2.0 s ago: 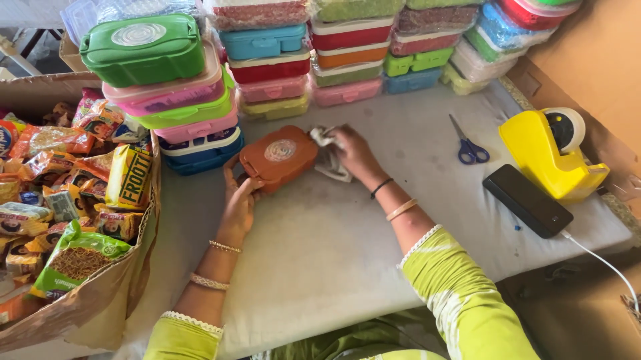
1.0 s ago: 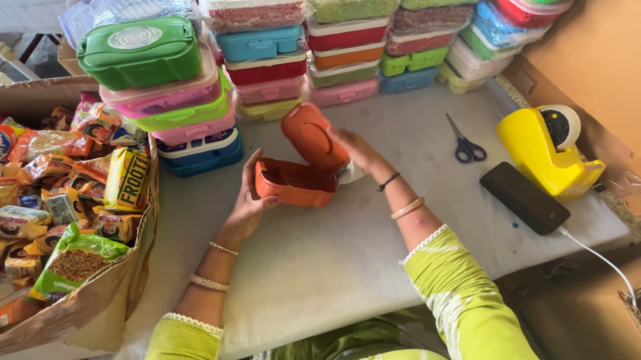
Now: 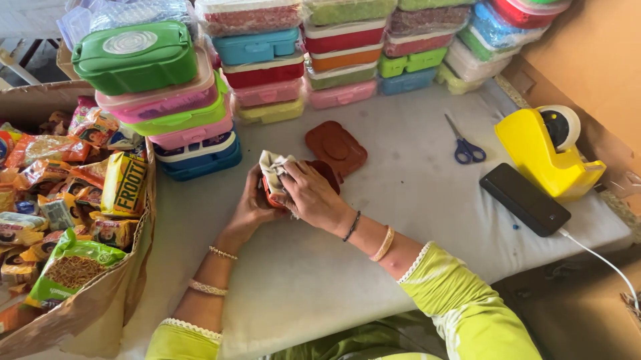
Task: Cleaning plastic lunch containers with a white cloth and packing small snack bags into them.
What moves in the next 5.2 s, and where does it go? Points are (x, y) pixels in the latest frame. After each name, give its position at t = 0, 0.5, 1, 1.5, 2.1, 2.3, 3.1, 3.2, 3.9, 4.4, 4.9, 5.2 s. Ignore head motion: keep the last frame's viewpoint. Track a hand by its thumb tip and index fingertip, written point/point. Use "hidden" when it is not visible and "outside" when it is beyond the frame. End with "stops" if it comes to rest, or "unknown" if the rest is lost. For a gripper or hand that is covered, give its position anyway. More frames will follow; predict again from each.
orange-brown lunch box base: (298, 185) (301, 185) (303, 183) (302, 181) (290, 177) (286, 173) (274, 166) (272, 165) (304, 173) (295, 166) (304, 193) (307, 207)
orange-brown lunch box lid: (335, 147) (335, 147) (335, 147) (335, 147) (335, 147) (335, 147) (335, 147) (335, 147) (335, 147) (335, 147) (324, 140) (307, 130)
white cloth: (274, 175) (280, 179) (304, 187) (312, 186) (308, 167) (323, 166) (316, 141) (325, 131) (328, 139) (363, 127) (326, 141) (329, 133)
left hand: (286, 213)/(270, 160) (291, 218)/(275, 163) (289, 219)/(273, 162) (284, 218)/(273, 162) (288, 209)/(261, 156) (285, 206)/(256, 156) (265, 187)/(239, 155) (260, 186)/(236, 155) (280, 198)/(272, 160) (255, 186)/(257, 156) (261, 187)/(265, 174) (255, 165)/(252, 148)
right hand: (270, 200)/(281, 179) (280, 198)/(273, 182) (275, 218)/(286, 205) (278, 211)/(286, 204) (289, 200)/(284, 163) (286, 197)/(295, 172) (310, 154)/(308, 139) (322, 138)/(323, 122) (318, 141)/(333, 139) (367, 104)/(369, 109) (332, 162)/(320, 147) (333, 141)/(327, 120)

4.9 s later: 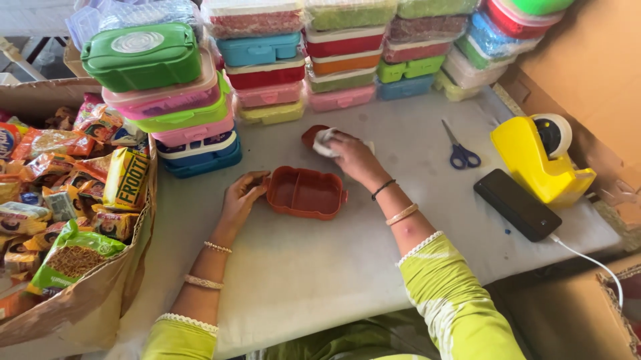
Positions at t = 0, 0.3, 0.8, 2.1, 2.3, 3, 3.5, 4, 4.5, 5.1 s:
orange-brown lunch box base: (306, 193) (311, 205) stops
orange-brown lunch box lid: (325, 141) (309, 130) (291, 156) (297, 145) (303, 159) (308, 137) (314, 160) stops
white cloth: (329, 143) (331, 135) (305, 146) (315, 128) (311, 135) (343, 137) (347, 142) (385, 133) (394, 131) (394, 131)
left hand: (264, 187)/(267, 174) (258, 165)/(256, 148) (288, 151)/(289, 133) (263, 143)/(262, 144) (287, 149)/(290, 148) (280, 147)/(279, 145) (274, 154)/(271, 146) (286, 187)/(288, 173) (265, 186)/(259, 180) (18, 180)/(13, 183)
right hand: (333, 164)/(322, 148) (335, 143)/(329, 123) (298, 166)/(294, 135) (318, 151)/(311, 135) (312, 153)/(307, 134) (331, 137)/(336, 119) (342, 139)/(341, 124) (371, 135)/(379, 121) (365, 146)/(372, 133) (364, 148)/(371, 135)

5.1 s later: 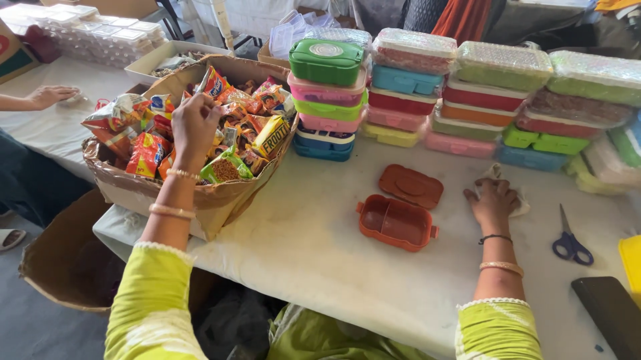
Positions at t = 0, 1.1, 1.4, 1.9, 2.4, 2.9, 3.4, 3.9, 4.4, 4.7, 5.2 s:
orange Kurkure snack bag: (215, 85) (215, 85) (215, 85) (215, 85) (215, 85) (231, 72) (231, 73) (218, 34) (422, 191) (414, 217) (423, 215)
left hand: (221, 109)/(218, 110) (336, 325)/(340, 315) (330, 256)/(331, 246) (245, 156)/(241, 149) (189, 94)/(186, 89) (232, 76)/(230, 69) (225, 81)/(221, 69) (218, 49)/(206, 22) (395, 192)/(410, 172) (396, 201)/(404, 200) (406, 212)/(414, 195)
right hand: (465, 193)/(477, 184) (459, 188)/(471, 179) (458, 187)/(469, 179) (459, 185)/(472, 176) (467, 187)/(478, 177) (473, 191)/(483, 181) (474, 189)/(483, 181) (468, 188)/(479, 179) (476, 164)/(478, 163) (464, 169)/(461, 169) (445, 221)/(436, 199)

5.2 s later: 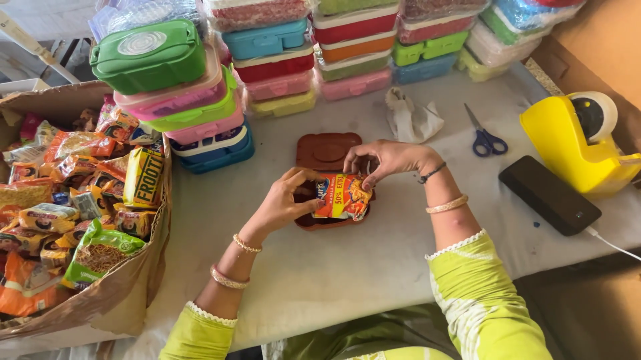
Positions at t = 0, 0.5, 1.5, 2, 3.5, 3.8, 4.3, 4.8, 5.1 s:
orange Kurkure snack bag: (342, 197) (345, 202) (349, 203) (352, 201) (341, 202) (343, 204) (336, 206) (343, 208) (335, 209)
left hand: (323, 204)/(323, 180) (326, 211)/(319, 190) (322, 218)/(324, 192) (352, 238)/(362, 201) (357, 250)/(364, 207) (331, 208)/(332, 191) (313, 226)/(324, 202) (320, 228)/(332, 202) (292, 222)/(297, 206)
right hand: (364, 192)/(348, 171) (355, 189)/(346, 177) (357, 193)/(349, 178) (357, 190)/(347, 178) (361, 191)/(349, 178) (355, 181)/(350, 171) (366, 220)/(330, 182) (371, 220)/(329, 183) (354, 177)/(350, 177)

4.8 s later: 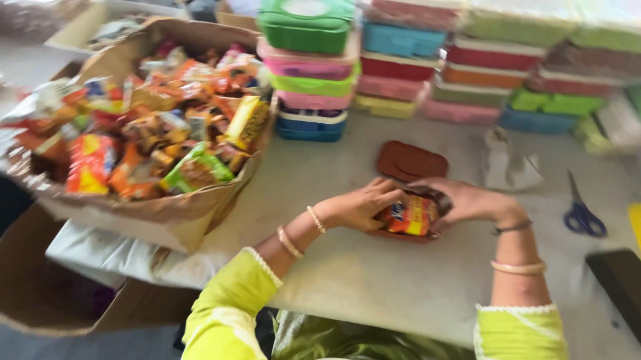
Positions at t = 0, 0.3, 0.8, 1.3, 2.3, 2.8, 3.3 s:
orange-brown lunch box lid: (412, 163) (412, 163) (412, 163) (412, 163) (399, 166) (400, 166) (411, 158)
small yellow biscuit packet: (165, 126) (165, 126) (186, 126) (212, 126) (376, 211) stops
left hand: (385, 224)/(407, 204) (369, 207)/(381, 194) (184, 126)/(163, 106) (225, 140)/(207, 107) (375, 221)/(379, 200) (374, 221)/(373, 205) (381, 188)/(376, 148)
right hand: (437, 236)/(406, 186) (429, 189)/(421, 189) (431, 186)/(427, 189) (427, 184)/(424, 187) (428, 183)/(426, 185) (426, 186)/(427, 168) (447, 154)/(445, 148)

